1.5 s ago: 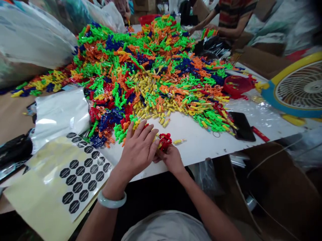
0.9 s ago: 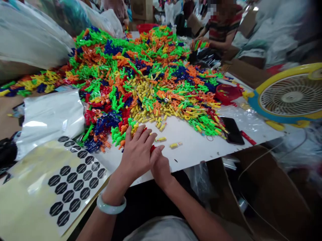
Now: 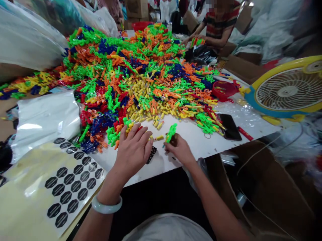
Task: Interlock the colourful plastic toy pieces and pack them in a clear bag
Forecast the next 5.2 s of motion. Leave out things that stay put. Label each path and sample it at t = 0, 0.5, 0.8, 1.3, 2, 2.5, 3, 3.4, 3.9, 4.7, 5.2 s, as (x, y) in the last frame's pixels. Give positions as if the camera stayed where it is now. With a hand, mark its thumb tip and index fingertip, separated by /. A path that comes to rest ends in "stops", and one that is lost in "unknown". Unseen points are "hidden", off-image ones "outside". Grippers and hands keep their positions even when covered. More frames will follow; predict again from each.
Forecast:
green plastic toy piece: (171, 134) (155, 144) (156, 139) hidden hidden hidden hidden hidden hidden hidden hidden
orange plastic toy piece: hidden hidden hidden (174, 119) (181, 129) (156, 159) (151, 158) (152, 157) hidden hidden hidden
orange plastic toy piece: hidden hidden hidden hidden (176, 122) (176, 122) (176, 122) (176, 122) (176, 122) (171, 138) (151, 146)
left hand: (153, 141)/(155, 134) (155, 142)/(158, 129) (155, 143)/(159, 134) (156, 142)/(158, 134) (156, 138)/(157, 131) (160, 144)/(158, 131) (159, 148)/(156, 133) (154, 143)/(156, 134) (156, 147)/(156, 135) (154, 144)/(156, 134) (160, 144)/(157, 130)
right hand: (166, 142)/(167, 137) (152, 147)/(153, 145) (162, 137)/(159, 134) (182, 127)/(181, 127) (178, 141)/(180, 140) (153, 161)/(151, 156) (149, 160)/(148, 149) (147, 159)/(147, 150) (147, 157)/(143, 150) (156, 147)/(156, 151) (146, 151)/(142, 145)

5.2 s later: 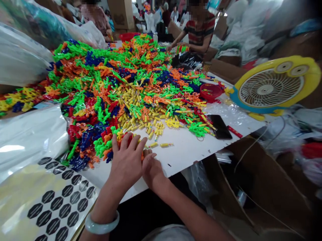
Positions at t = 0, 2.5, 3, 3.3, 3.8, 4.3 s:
sheet of black stickers: (50, 202) (50, 202) (50, 202) (46, 215) (47, 213) (35, 217)
left hand: (152, 154)/(148, 140) (121, 183)/(123, 163) outside (17, 236)/outside outside outside
right hand: (140, 161)/(135, 155) (135, 156)/(134, 156) unknown

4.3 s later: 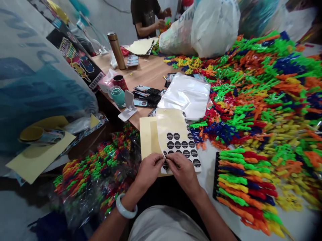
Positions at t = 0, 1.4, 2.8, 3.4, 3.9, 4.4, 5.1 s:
black octagonal sticker: (166, 164) outside hidden hidden hidden hidden hidden
clear plastic bag: hidden hidden (221, 92) (194, 92) (195, 92) (240, 113) (263, 124)
left hand: (165, 159)/(167, 162) (294, 216)/(284, 199) (301, 219)/(307, 205) (200, 112)/(197, 114) (209, 105)/(201, 109) (244, 113)/(225, 118) (268, 110)/(256, 112)
right hand: (169, 159)/(164, 157) (295, 214)/(287, 209) unknown

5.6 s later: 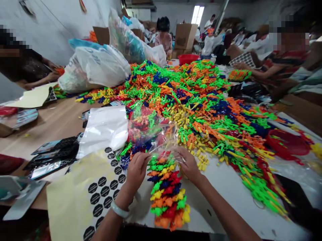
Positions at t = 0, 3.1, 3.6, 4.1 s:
black rack filled with colourful toy pieces: (168, 191) outside outside outside
clear plastic bag: (155, 137) (155, 203) (161, 216) (162, 217)
right hand: (176, 157)/(171, 150) (177, 188)/(173, 188) (178, 200)/(176, 200) (180, 211)/(173, 206)

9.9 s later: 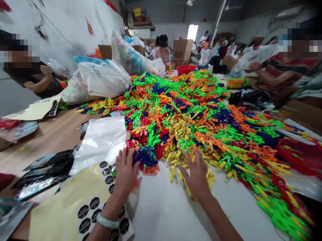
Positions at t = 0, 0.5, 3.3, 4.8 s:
empty black perforated rack: hidden hidden (188, 191) (183, 229)
left hand: (137, 162)/(132, 150) (144, 174)/(146, 162) (161, 209)/(164, 193) (171, 206)/(165, 185)
right hand: (181, 164)/(183, 152) (180, 171)/(176, 162) (195, 209)/(190, 194) (193, 211)/(189, 187)

